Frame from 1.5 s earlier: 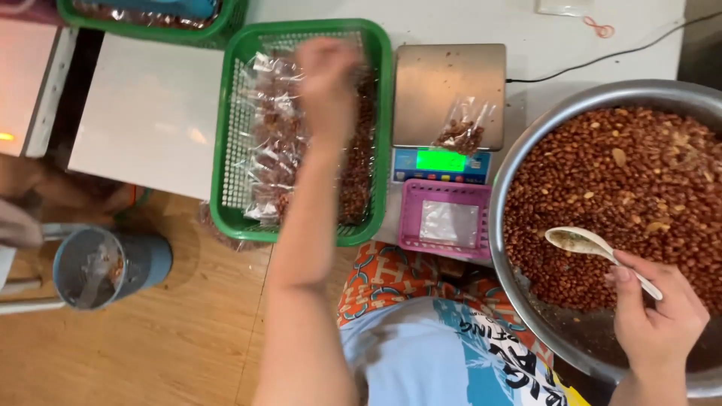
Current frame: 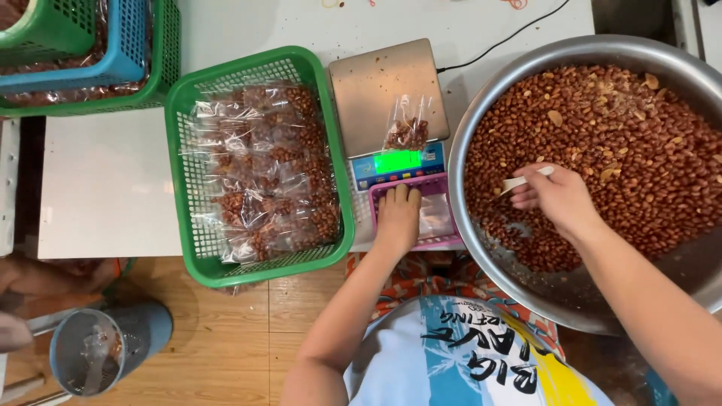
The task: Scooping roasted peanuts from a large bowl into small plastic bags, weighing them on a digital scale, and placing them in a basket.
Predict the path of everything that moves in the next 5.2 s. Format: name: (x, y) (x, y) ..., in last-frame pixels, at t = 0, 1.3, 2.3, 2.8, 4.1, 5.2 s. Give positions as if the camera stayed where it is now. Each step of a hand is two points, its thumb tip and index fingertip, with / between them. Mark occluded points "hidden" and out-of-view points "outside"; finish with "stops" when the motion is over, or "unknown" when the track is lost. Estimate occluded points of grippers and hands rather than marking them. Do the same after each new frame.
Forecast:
white plastic spoon: (519, 182) (568, 194) (523, 204) (509, 215) (576, 193) (534, 205)
small clear peanut bag: (407, 127) (407, 127) (407, 127) (430, 122) (394, 118) (439, 147)
small clear peanut bag: hidden (497, 203) (383, 87) hidden hidden (388, 126)
left hand: (401, 220)/(413, 201) (493, 204)/(490, 198) (381, 81)/(388, 72) (409, 95)/(406, 84) (398, 113)/(397, 122) (454, 172)/(445, 129)
right hand: (529, 172)/(513, 176) (609, 187)/(593, 186) (536, 211)/(530, 199) (530, 213)/(517, 211) (601, 217)/(595, 207) (570, 202)/(552, 200)

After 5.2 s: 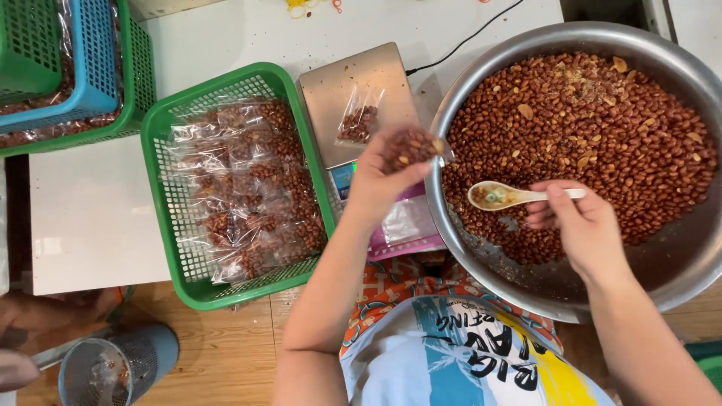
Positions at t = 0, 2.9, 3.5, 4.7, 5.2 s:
white plastic spoon: (517, 196) (517, 191) (515, 210) (553, 200) (576, 198)
small clear peanut bag: hidden hidden hidden (470, 212) (504, 210)
left hand: (429, 173)/(416, 131) (408, 225)/(408, 221) (405, 222)/(410, 205) (455, 216)/(451, 222) (501, 217)/(504, 204)
right hand: (552, 191)/(534, 190) (521, 165)/(521, 175) (528, 185)/(525, 201) (600, 189)/(579, 196) (603, 235)/(588, 228)

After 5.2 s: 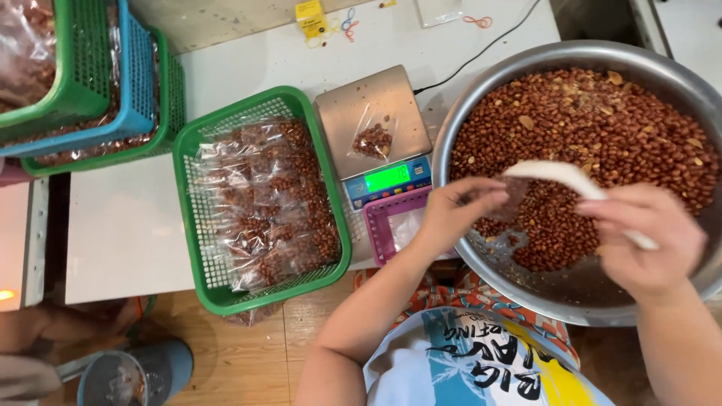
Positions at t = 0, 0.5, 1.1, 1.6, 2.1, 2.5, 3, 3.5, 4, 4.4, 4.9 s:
white plastic spoon: (573, 179) (526, 204) (504, 213) (562, 185) (557, 174) (523, 191) (530, 213) (498, 178) (514, 192) (522, 192) (552, 184)
small clear peanut bag: (373, 136) (373, 136) (408, 141) (497, 211) (321, 195) (259, 229) hidden hidden hidden hidden hidden
small clear peanut bag: (505, 198) (355, 99) (364, 117) (371, 132) stops
small clear peanut bag: hidden hidden hidden hidden hidden hidden hidden hidden hidden (404, 194) (474, 197)
left hand: (501, 201)/(504, 189) (359, 108)/(357, 92) (419, 164)/(386, 126) (492, 240)/(491, 184) (314, 200)/(288, 184) (270, 227)/(247, 219) (396, 232)/(399, 224) (407, 222)/(411, 209) (399, 216)/(402, 215) (388, 190)/(394, 196) (455, 193)/(456, 199)
right hand: (602, 214)/(587, 208) (543, 206)/(539, 197) (523, 204)/(515, 207) (596, 206)/(586, 200) (597, 194)/(587, 179) (554, 199)/(547, 191) (551, 208)/(543, 206) (512, 167)/(500, 172) (544, 182)/(529, 188) (555, 184)/(539, 187) (595, 174)/(576, 178)

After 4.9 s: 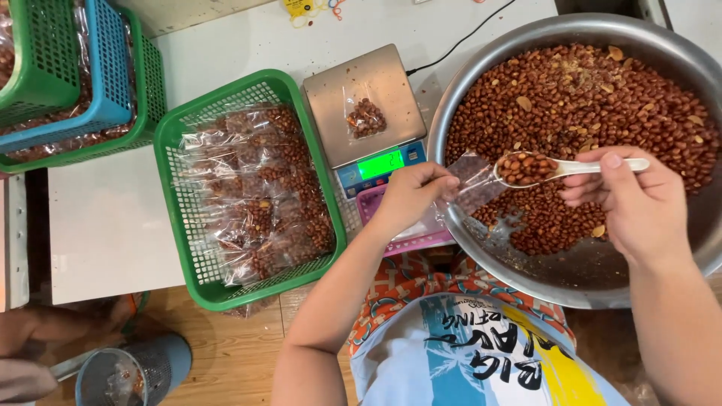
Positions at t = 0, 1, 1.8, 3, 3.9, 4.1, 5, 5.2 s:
white plastic spoon: (557, 168) (602, 148) (496, 201) (523, 237) (534, 253) (538, 244) (502, 202) (518, 211)
small clear peanut bag: (364, 115) (364, 115) (364, 115) (501, 203) (505, 232) (511, 235) (363, 125) (363, 125)
small clear peanut bag: (474, 184) (419, 139) (367, 80) (372, 127) (372, 127) (372, 127) (380, 83) (460, 151)
left hand: (455, 181)/(456, 187) (422, 126)/(435, 139) (353, 79)/(352, 67) (501, 204)/(513, 190) (505, 199)/(523, 201) (520, 220)/(530, 216) (363, 92)/(348, 60) (446, 147)/(439, 130)
right hand: (604, 156)/(583, 161) (651, 181)/(637, 167) (505, 204)/(502, 198) (532, 226)/(511, 203) (539, 245)/(510, 209) (543, 241)/(525, 189) (511, 199)/(509, 193) (520, 201)/(525, 201)

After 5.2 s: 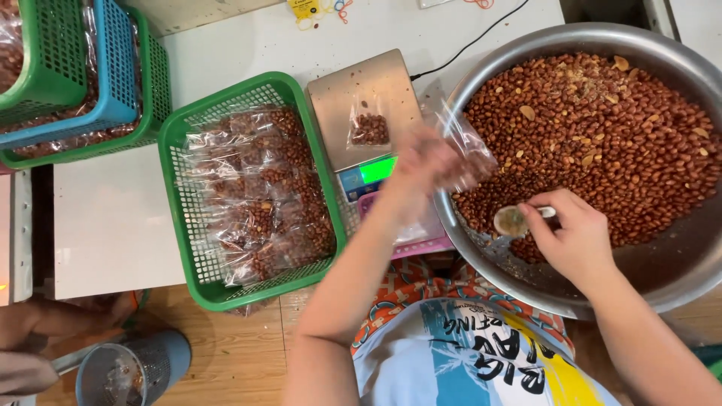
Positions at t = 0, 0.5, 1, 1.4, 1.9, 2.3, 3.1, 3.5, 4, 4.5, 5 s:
white plastic spoon: (522, 218) (523, 248) (520, 253) (533, 246) (532, 236) (522, 223) (517, 220) (500, 185) (496, 198) (516, 193) (539, 191)
small clear peanut bag: (465, 156) (496, 201) (496, 210) (497, 228) (399, 213) (254, 228) hidden hidden hidden hidden hidden
small clear peanut bag: hidden hidden hidden hidden hidden hidden hidden hidden hidden (396, 192) (465, 208)
left hand: (451, 152)/(444, 134) (500, 214)/(515, 201) (491, 217)/(513, 205) (498, 203)/(508, 228) (420, 206)/(426, 200) (265, 226)/(258, 221) (401, 227)/(396, 202) (414, 215)/(410, 204) (393, 233)/(402, 225) (379, 194)/(388, 206) (448, 215)/(441, 218)
right hand: (525, 207)/(529, 207) (522, 238)/(508, 217) (520, 242)/(504, 217) (523, 244)/(507, 209) (543, 229)/(544, 184) (531, 220)/(525, 201) (518, 203)/(524, 217) (504, 180)/(495, 180) (512, 191)/(500, 193) (539, 187)/(527, 187) (568, 183)/(555, 183)

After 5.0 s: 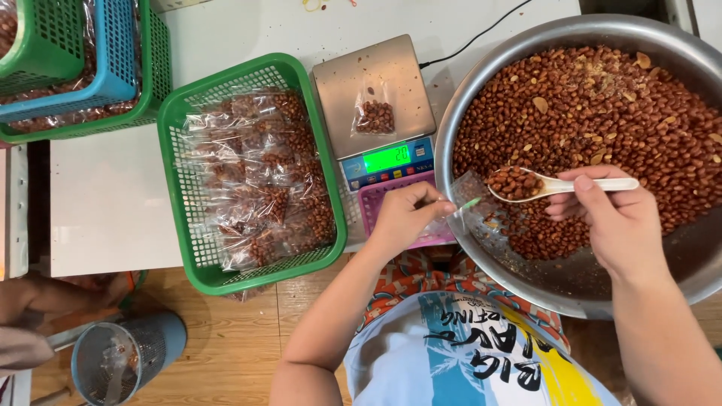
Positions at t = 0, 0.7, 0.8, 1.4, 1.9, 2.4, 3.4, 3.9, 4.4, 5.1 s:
white plastic spoon: (548, 186) (547, 202) (529, 196) (564, 190) (532, 216) (549, 241) (545, 258) (549, 249) (561, 245) (552, 217)
small clear peanut bag: (373, 114) (373, 114) (373, 114) (373, 114) (470, 155) (517, 200) (517, 222) (514, 228) (518, 239) (263, 208)
small clear peanut bag: (472, 201) (503, 198) (508, 191) (367, 92) (374, 122) stops
left hand: (454, 206)/(447, 210) (493, 213)/(495, 180) (511, 219)/(509, 174) (382, 87)/(361, 75) (445, 119)/(459, 112) (515, 212)/(534, 187) (524, 205)/(542, 212) (519, 204)/(535, 220) (528, 209)/(538, 221) (280, 202)/(277, 199)
right hand: (580, 179)/(566, 179) (541, 205)/(528, 199) (542, 221)/(527, 206) (585, 209)/(576, 202) (538, 209)/(542, 210) (551, 229)/(535, 209) (544, 249)/(525, 232) (554, 238)/(543, 197) (545, 243)/(526, 213) (563, 205)/(562, 188)

